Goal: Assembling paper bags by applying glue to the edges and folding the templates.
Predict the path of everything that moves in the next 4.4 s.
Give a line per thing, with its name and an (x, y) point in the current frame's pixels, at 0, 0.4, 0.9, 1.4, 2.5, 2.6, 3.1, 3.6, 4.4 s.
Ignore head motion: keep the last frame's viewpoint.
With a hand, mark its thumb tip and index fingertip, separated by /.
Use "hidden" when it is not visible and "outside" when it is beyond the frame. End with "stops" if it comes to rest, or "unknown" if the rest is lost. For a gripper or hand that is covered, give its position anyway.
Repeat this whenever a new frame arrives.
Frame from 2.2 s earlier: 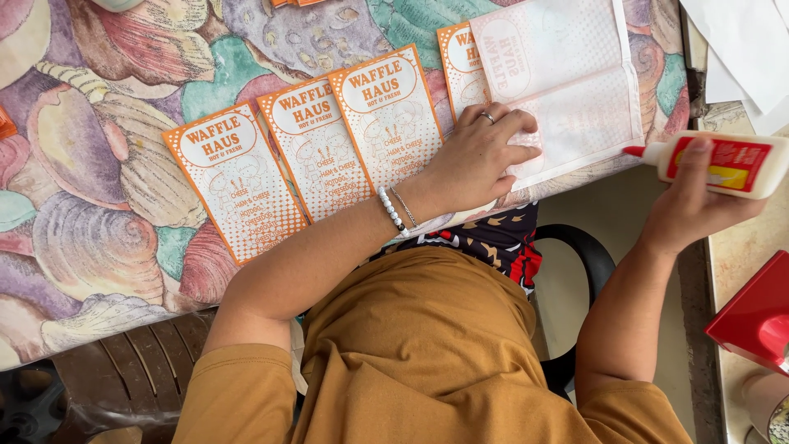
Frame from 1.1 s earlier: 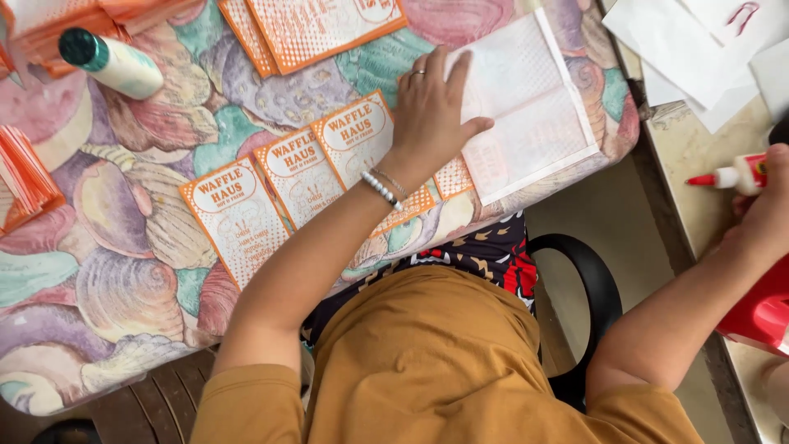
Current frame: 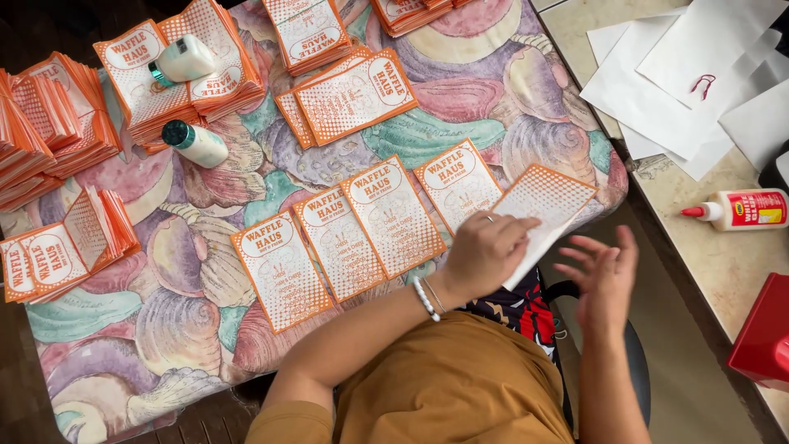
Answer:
orange and white Waffle Haus paper bag: (538, 220) (561, 244) (521, 269) (504, 277) (480, 283) (482, 285) (490, 262) (515, 272) (516, 263)
left hand: (526, 237)/(540, 222) (575, 314)/(569, 276) (489, 254)/(481, 244) (478, 264)/(473, 258) (452, 277)/(449, 278) (453, 278)/(450, 278) (438, 255)/(439, 255) (468, 257)/(460, 254) (427, 247)/(428, 243)
right hand: (618, 246)/(621, 227) (577, 237)/(629, 206) (542, 267)/(618, 205) (536, 266)/(618, 218) (520, 261)/(524, 265) (533, 261)/(533, 264) (515, 246)/(558, 197) (563, 277)/(606, 191) (584, 233)/(665, 191)

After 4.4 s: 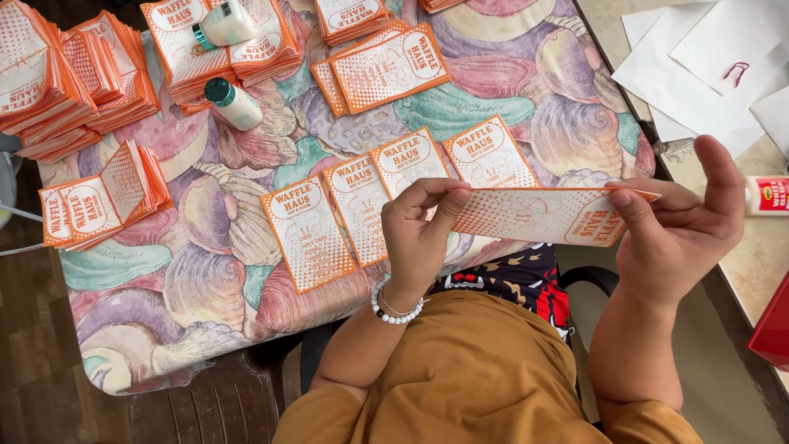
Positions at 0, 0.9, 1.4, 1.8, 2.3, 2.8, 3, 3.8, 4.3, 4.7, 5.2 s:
orange and white Waffle Haus paper bag: (549, 215) (535, 214) (520, 211) (510, 195) (495, 173) (572, 151) (599, 157) (565, 138) (565, 138) (558, 148) (550, 152)
left hand: (463, 191)/(464, 190) (469, 187)/(466, 186) (468, 183)/(467, 187) (448, 172)/(447, 179) (437, 160)/(438, 171) (453, 181)/(456, 187) (526, 226)/(514, 207) (507, 232)/(507, 227) (502, 236)/(507, 230) (502, 239)/(503, 235) (499, 246)/(501, 241)
right hand: (617, 189)/(704, 145) (561, 197)/(604, 155) (594, 182)/(596, 190) (695, 178)/(670, 188) (518, 205)/(498, 199) (623, 154)/(623, 176) (626, 113)/(627, 121) (559, 211)/(556, 204) (529, 207)/(547, 197) (514, 201)/(534, 196) (508, 188)/(541, 167)

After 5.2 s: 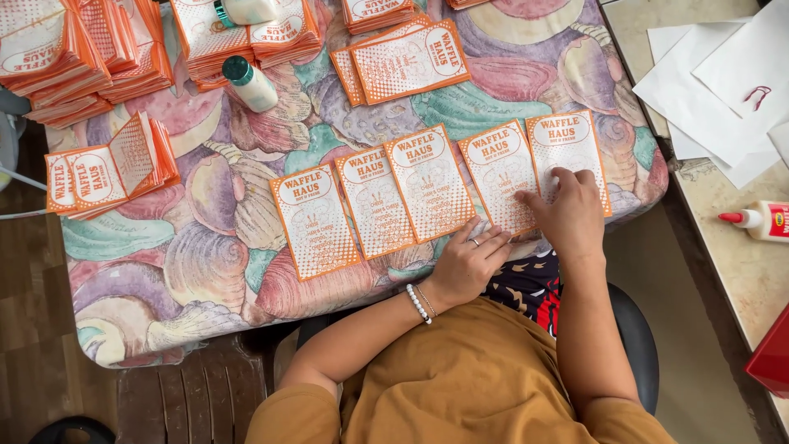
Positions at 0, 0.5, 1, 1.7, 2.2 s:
orange and white Waffle Haus paper bag: (567, 163) (569, 156) (588, 144) stops
orange and white Waffle Haus paper bag: (504, 179) (504, 179) (548, 174) (549, 176) (575, 142)
left hand: (509, 252)/(511, 248) (503, 251)/(520, 234) (534, 253)/(537, 235) (505, 169)/(503, 166) (521, 141)/(535, 105)
right hand: (521, 195)/(555, 177) (552, 178)/(569, 163) (583, 203)/(607, 174) (627, 181)/(639, 175) (645, 146)/(665, 141)

